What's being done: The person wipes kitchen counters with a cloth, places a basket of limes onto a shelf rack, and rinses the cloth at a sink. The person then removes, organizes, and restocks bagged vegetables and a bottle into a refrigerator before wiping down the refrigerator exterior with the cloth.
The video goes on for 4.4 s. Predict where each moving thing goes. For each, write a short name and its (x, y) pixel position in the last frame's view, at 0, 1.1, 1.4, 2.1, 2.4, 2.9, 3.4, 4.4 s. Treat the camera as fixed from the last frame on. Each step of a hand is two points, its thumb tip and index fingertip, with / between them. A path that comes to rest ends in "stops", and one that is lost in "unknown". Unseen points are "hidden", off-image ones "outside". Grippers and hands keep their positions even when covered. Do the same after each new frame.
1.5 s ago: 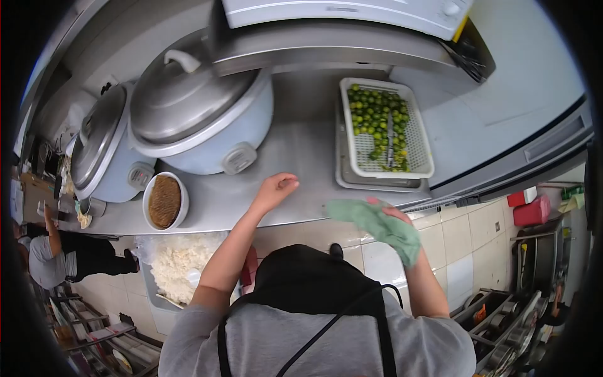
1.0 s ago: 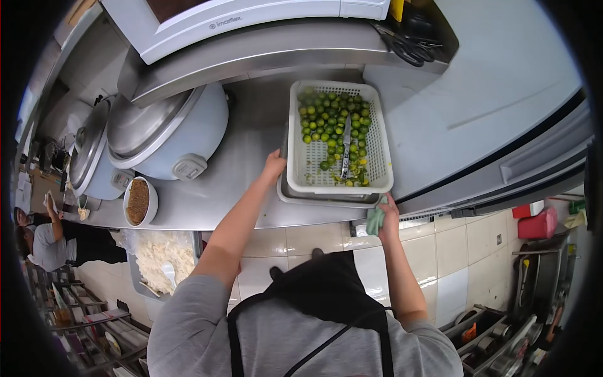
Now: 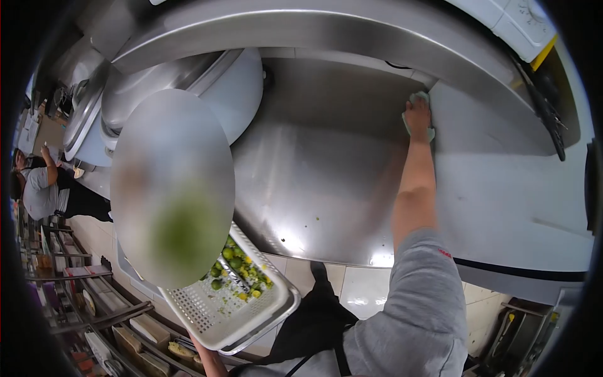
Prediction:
green cloth: (419, 107) (427, 115) (302, 86) (389, 123) (313, 164) (431, 213) (383, 330) (539, 238)
white basket of limes: (226, 283) (212, 293) (194, 258) (196, 264) (198, 263) (197, 269) (258, 275) (376, 183)
metal tray: (245, 306) (235, 308) (215, 275) (218, 278) (220, 276) (218, 281) (260, 285) (353, 211)
left hand: (191, 317)/(195, 311) (183, 318)/(187, 310) (185, 318)/(189, 311) (182, 312)/(185, 305) (184, 312)/(186, 304) (185, 310)/(182, 301) (214, 311)/(214, 303) (290, 232)/(291, 226)
right hand: (410, 102)/(421, 96) (411, 114)/(423, 108) (303, 109)/(298, 101) (389, 130)/(391, 117) (332, 186)/(315, 176) (421, 233)/(419, 219) (381, 319)/(384, 313) (562, 244)/(563, 223)

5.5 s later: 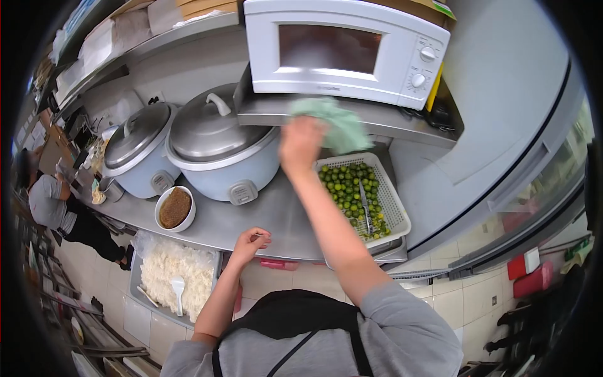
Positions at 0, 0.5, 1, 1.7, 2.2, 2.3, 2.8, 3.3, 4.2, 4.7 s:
green cloth: (334, 123) (372, 117) (251, 176) (262, 193) (269, 184) (261, 169) (272, 164) (279, 181) (267, 202) (287, 231)
left hand: (266, 236)/(269, 235) (217, 274)/(220, 275) (212, 284)/(214, 285) (218, 269)/(219, 269) (201, 277)/(202, 277) (200, 279)/(202, 278) (197, 275)/(198, 275) (199, 272)/(201, 272) (167, 235)/(170, 235) (171, 231)/(175, 229)
right hand: (290, 128)/(297, 118) (375, 115)/(374, 116) (242, 180)/(246, 172) (252, 191)/(254, 187) (252, 180)/(255, 177) (245, 170)/(252, 162) (256, 164)/(262, 159) (272, 179)/(274, 179) (256, 210)/(263, 201) (277, 236)/(284, 223)

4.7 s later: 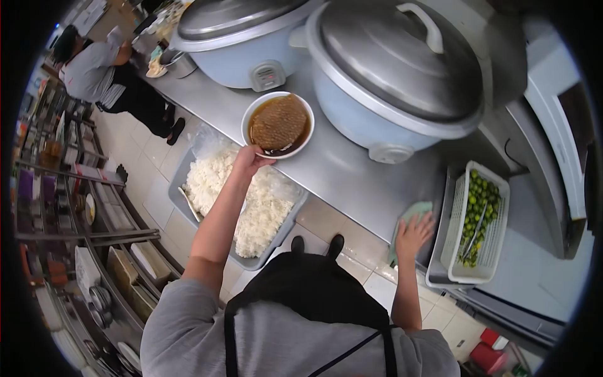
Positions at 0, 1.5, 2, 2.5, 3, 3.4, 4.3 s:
green cloth: (411, 221) (350, 161) (388, 176) (382, 215) (442, 295) (454, 256) hidden
white basket of limes: (479, 221) (479, 221) (479, 221) (479, 221) (477, 226) (442, 261) (213, 351)
metal tray: (456, 231) (456, 231) (456, 231) (456, 231) (459, 240) (427, 279) (230, 354)
left hand: (261, 151)/(265, 147) (250, 151)/(257, 146) (255, 140)/(262, 137) (347, 218)/(348, 210) (434, 239)/(430, 222) (391, 271)/(393, 252) (201, 354)/(195, 341)
right hand: (398, 219)/(413, 210) (353, 174)/(341, 159) (376, 177)/(400, 171) (388, 254)/(396, 236) (463, 305)/(465, 300) (471, 280)/(468, 271) (256, 327)/(249, 315)

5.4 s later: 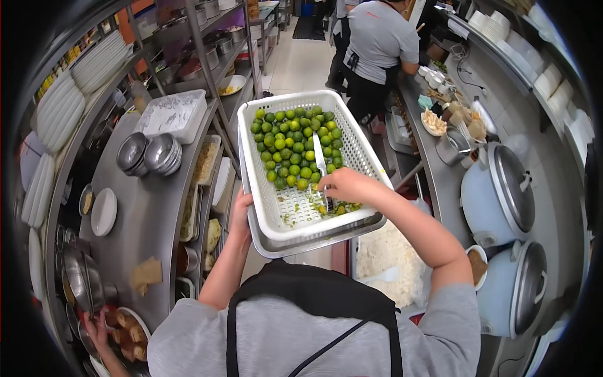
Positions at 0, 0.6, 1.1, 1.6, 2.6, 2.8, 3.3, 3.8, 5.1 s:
white basket of limes: (309, 162) (302, 76) (302, 35) (301, 24) (316, 26) (317, 25) (305, 21) (288, 24) (288, 4)
metal tray: (309, 187) (294, 98) (295, 60) (293, 46) (310, 46) (312, 46) (301, 38) (286, 32) (286, 9)
small kitchen knife: (321, 168) (361, 116) (481, 148) (487, 114) (480, 134) hidden hidden hidden hidden
left hand: (257, 197)/(258, 176) (255, 103)/(258, 97) (256, 56)/(262, 59) (262, 44)/(263, 47) (294, 39)/(288, 43) (293, 40)/(289, 43) (274, 43)/(273, 42) (262, 44)/(262, 42) (270, 11)/(275, 15)
right hand: (328, 192)/(324, 188) (383, 81)/(378, 73) (471, 104)/(474, 103) (477, 87)/(478, 86) (477, 100)/(478, 103) (479, 86)/(481, 86) (364, 38)/(358, 41) (313, 30)/(307, 33) (303, 8)/(303, 7)

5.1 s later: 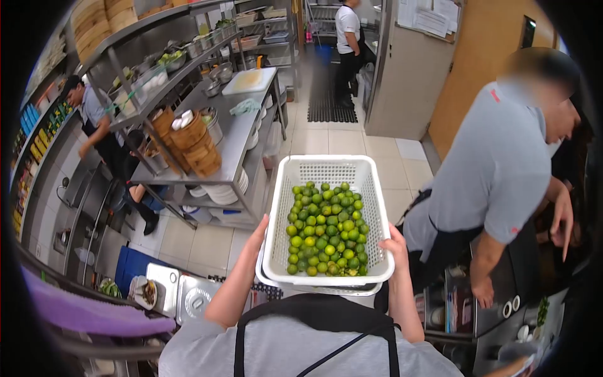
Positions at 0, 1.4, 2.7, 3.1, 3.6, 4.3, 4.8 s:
white basket of limes: (328, 221) (318, 59) (271, 19) stops
metal tray: (320, 243) (316, 66) (277, 22) (274, 19) (275, 20) (278, 19) hidden
left hand: (267, 216)/(286, 218) (296, 64)/(298, 65) (267, 22)/(266, 22) (264, 19)/(263, 19) (268, 18)/(267, 19) (276, 22)/(269, 26) (308, 75)/(307, 81)
right hand: (381, 245)/(376, 220) (341, 54)/(337, 52) (329, 33)/(328, 34) (327, 36)/(327, 37) (315, 35)/(314, 36) (304, 41)/(303, 42) (293, 34)/(291, 37)

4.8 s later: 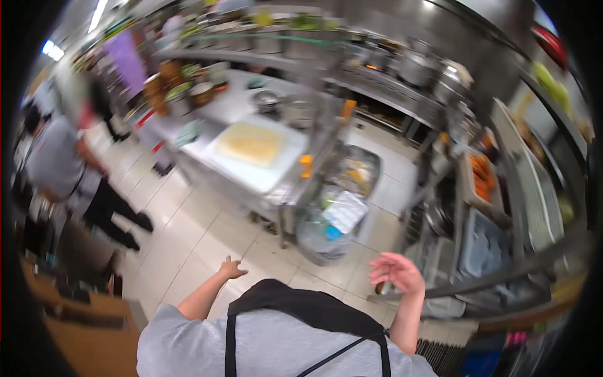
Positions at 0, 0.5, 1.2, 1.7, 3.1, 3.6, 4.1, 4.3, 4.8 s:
left hand: (248, 271)/(239, 261) (177, 269)/(173, 270) (143, 237)/(143, 244) (125, 178)/(125, 183) (100, 158)/(100, 163) (95, 154)/(95, 159) (91, 141)/(91, 145) (89, 145)/(89, 150) (82, 142)/(81, 145)
right hand: (380, 267)/(370, 255) (212, 220)/(209, 210) (132, 149)/(132, 143) (132, 129)/(135, 127) (103, 110)/(104, 109) (92, 110)/(92, 110) (96, 103)/(97, 103) (90, 102)/(90, 102) (85, 103)/(85, 103)

